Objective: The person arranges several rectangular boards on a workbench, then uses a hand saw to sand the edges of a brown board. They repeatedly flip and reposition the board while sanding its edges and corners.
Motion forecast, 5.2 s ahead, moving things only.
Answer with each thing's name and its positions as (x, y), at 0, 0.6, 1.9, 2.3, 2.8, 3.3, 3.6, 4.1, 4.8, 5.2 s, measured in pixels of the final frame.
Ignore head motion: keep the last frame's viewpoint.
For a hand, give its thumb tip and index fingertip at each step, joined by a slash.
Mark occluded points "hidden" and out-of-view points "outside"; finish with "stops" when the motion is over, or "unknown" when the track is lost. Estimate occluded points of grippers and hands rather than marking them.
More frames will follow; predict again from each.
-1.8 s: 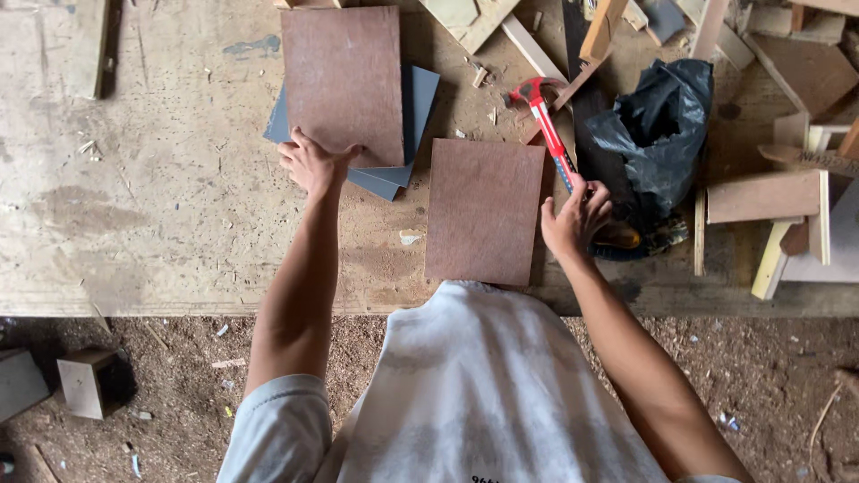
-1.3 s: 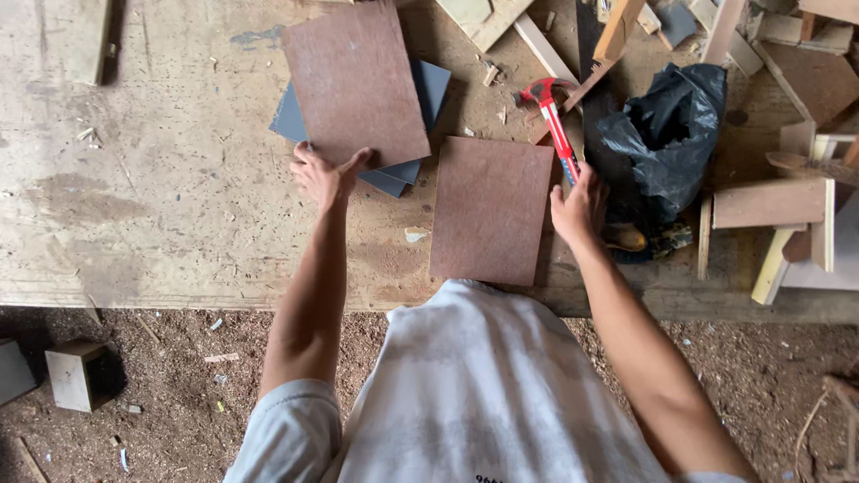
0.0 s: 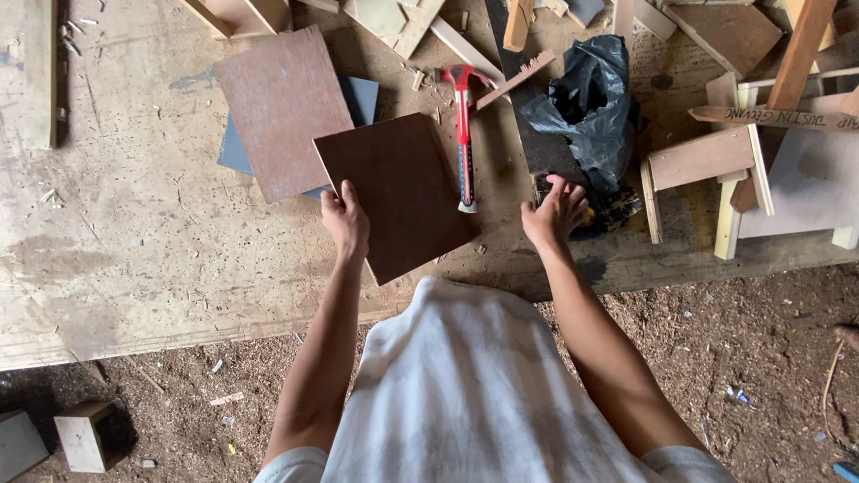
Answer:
brown plywood board: (397, 196) (408, 197) (291, 280) (282, 285) (292, 294) (332, 300) (350, 316) (339, 326) (330, 335) (341, 312)
hand saw: (537, 121) (498, 141) outside (129, 384) (234, 319) (294, 340) (312, 375) (260, 434) (251, 448) (270, 323)
left hand: (345, 184)/(348, 200) (368, 188)/(371, 202) (272, 309)/(272, 321) (274, 295)/(224, 309) (299, 286)/(243, 288) (338, 308)/(327, 346) (353, 325)/(352, 351) (333, 337)/(332, 361) (335, 352)/(336, 370) (341, 332)/(336, 355)
right hand: (527, 206)/(551, 179) (515, 216)/(523, 182) (339, 327)/(332, 327) (331, 304)/(316, 291) (382, 273)/(385, 269) (419, 281)/(423, 276) (423, 303)/(430, 297) (388, 326)/(400, 320) (388, 342)/(395, 333) (408, 285)/(403, 275)

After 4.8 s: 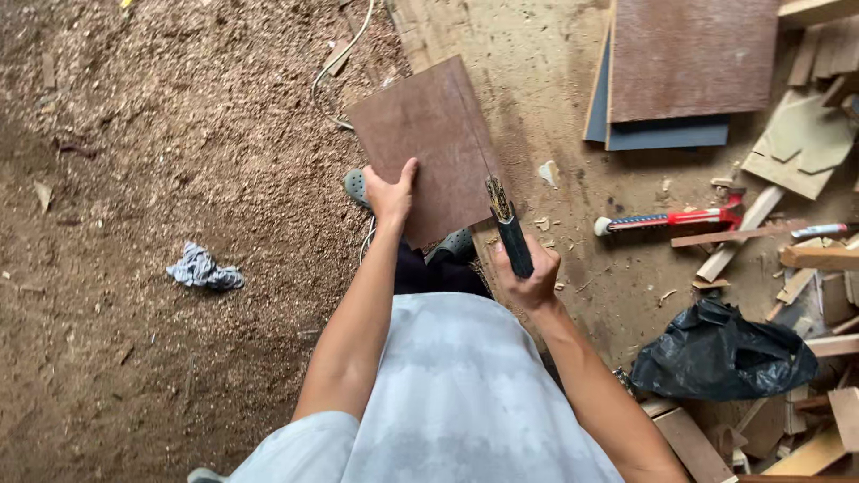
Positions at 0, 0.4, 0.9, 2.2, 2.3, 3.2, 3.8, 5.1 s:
brown plywood board: (427, 148) (447, 153) (435, 151) (450, 147) (451, 150) (445, 157) stops
board with brown and grey faces: (693, 48) (693, 48) (693, 48) (693, 48) (693, 48) (700, 42) outside (654, 99)
grey laminated board: (668, 134) (668, 134) (668, 134) (668, 134) (668, 134) (668, 134) (668, 134) (605, 49)
hand saw: (486, 164) (546, 133) (545, 140) (737, 222) (727, 229) (750, 234) stops
left hand: (415, 160)/(382, 161) (438, 161)/(400, 158) (435, 161)/(396, 155) (520, 181)/(513, 146) (521, 179)/(515, 144) (616, 96)/(587, 62) (565, 39)/(570, 57) (606, 122)/(567, 114)
right hand: (503, 243)/(512, 247) (536, 236)/(550, 229) (536, 258)/(554, 239) (689, 287)/(705, 294) (685, 284)/(694, 290) (710, 107)/(773, 89) (815, 85)/(836, 75) (647, 146)/(673, 155)

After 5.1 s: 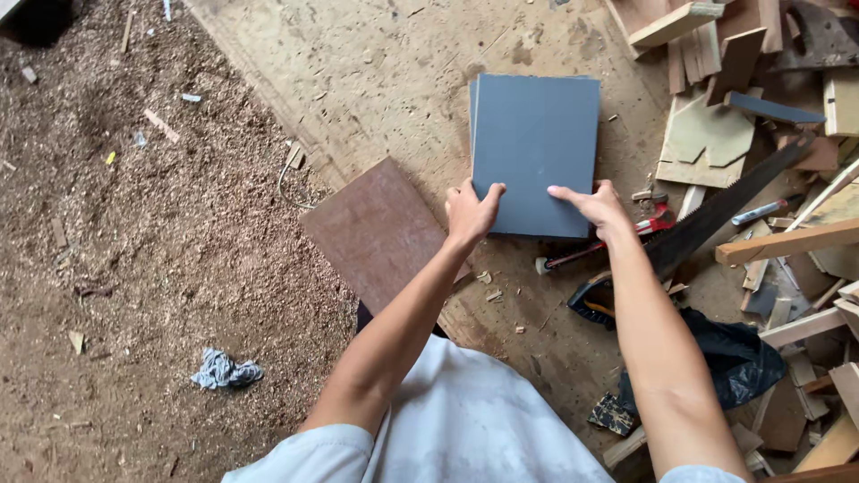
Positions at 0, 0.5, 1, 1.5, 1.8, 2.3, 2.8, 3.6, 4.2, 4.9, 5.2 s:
brown plywood board: (384, 239) (384, 239) (371, 251) (367, 262) (360, 268) (354, 273) (373, 309) (373, 309) (347, 289) (343, 286) (348, 291)
board with brown and grey faces: (536, 154) (481, 188) (447, 199) (438, 209) (430, 217) (443, 209) (430, 216) stops
grey laminated board: (475, 127) (402, 173) (366, 195) (363, 217) (352, 227) (352, 227) hidden hidden hidden hidden hidden
hand saw: (691, 231) (691, 231) (691, 231) (691, 231) (691, 231) (691, 231) (665, 222) (501, 188) (383, 233) (387, 244) (382, 242)
left hand: (501, 183)/(473, 179) (461, 235)/(437, 227) (369, 257)/(326, 259) (356, 260)/(353, 260) (351, 261)/(344, 258) (354, 260)/(317, 263) (522, 277)/(520, 257) (407, 240)/(403, 234) (365, 238)/(332, 214) stops
right hand: (552, 189)/(588, 183) (519, 212)/(531, 191) (485, 219)/(517, 181) (465, 223)/(497, 177) (426, 234)/(459, 176) (395, 233)/(409, 184) (608, 265)/(650, 271) (528, 291)/(526, 287) (413, 329)/(419, 326) (402, 342)/(413, 347) (400, 341)/(417, 344)

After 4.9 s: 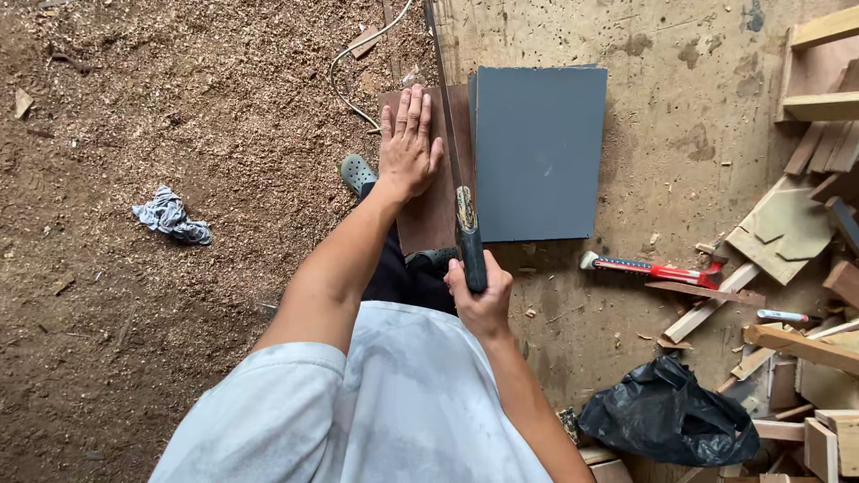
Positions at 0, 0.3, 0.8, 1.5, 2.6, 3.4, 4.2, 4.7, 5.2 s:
brown plywood board: (432, 172) (435, 180) (432, 179) (432, 177) (416, 165) (426, 170) stops
left hand: (439, 142)/(423, 96) (439, 142)/(425, 97) (439, 140)/(424, 95) (439, 145)/(424, 98) (426, 104)/(401, 76) (406, 101)/(390, 118) (409, 100)/(388, 118) (407, 105)/(389, 124) (407, 98)/(391, 121)
right hand: (453, 261)/(460, 272) (457, 259)/(469, 270) (464, 245)/(467, 263) (461, 256)/(466, 270) (457, 261)/(466, 279) (459, 261)/(467, 279) (465, 246)/(469, 260) (455, 275)/(458, 285) (461, 265)/(465, 278)

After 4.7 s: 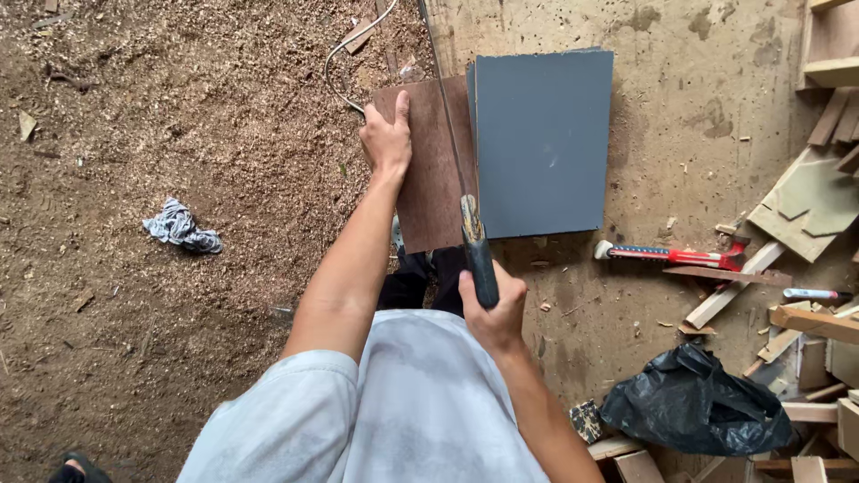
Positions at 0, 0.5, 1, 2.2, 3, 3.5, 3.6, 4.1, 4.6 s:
hand saw: (460, 174) (463, 172) (462, 172) (466, 172) (467, 190) (464, 171) (453, 136) stops
right hand: (467, 277)/(470, 287) (472, 266)/(476, 279) (472, 258)/(474, 267) (475, 265)/(478, 274) (476, 282)/(478, 291) (473, 256)/(478, 272) (460, 223)/(469, 246) (458, 226)/(465, 249) (458, 230)/(468, 251)

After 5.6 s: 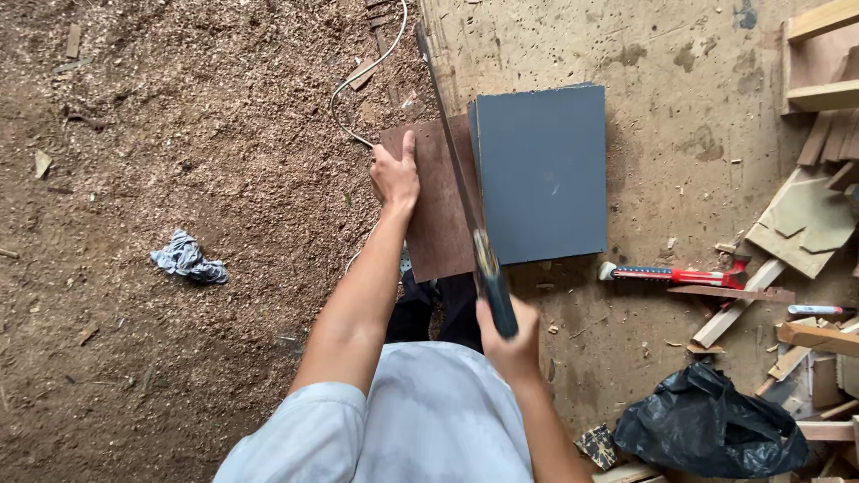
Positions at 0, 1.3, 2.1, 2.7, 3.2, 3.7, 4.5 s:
hand saw: (470, 215) (453, 157) (472, 231) (470, 231) (464, 204) (463, 183) (481, 247)
left hand: (409, 132)/(395, 156) (436, 145)/(414, 107) (433, 145)/(415, 105) (446, 176)/(426, 135) stops
right hand: (481, 300)/(486, 317) (459, 240)/(463, 252) (482, 321)/(487, 336) (475, 320)/(482, 340) (472, 293)/(476, 309) (472, 265)/(478, 279) (485, 337)/(493, 351)

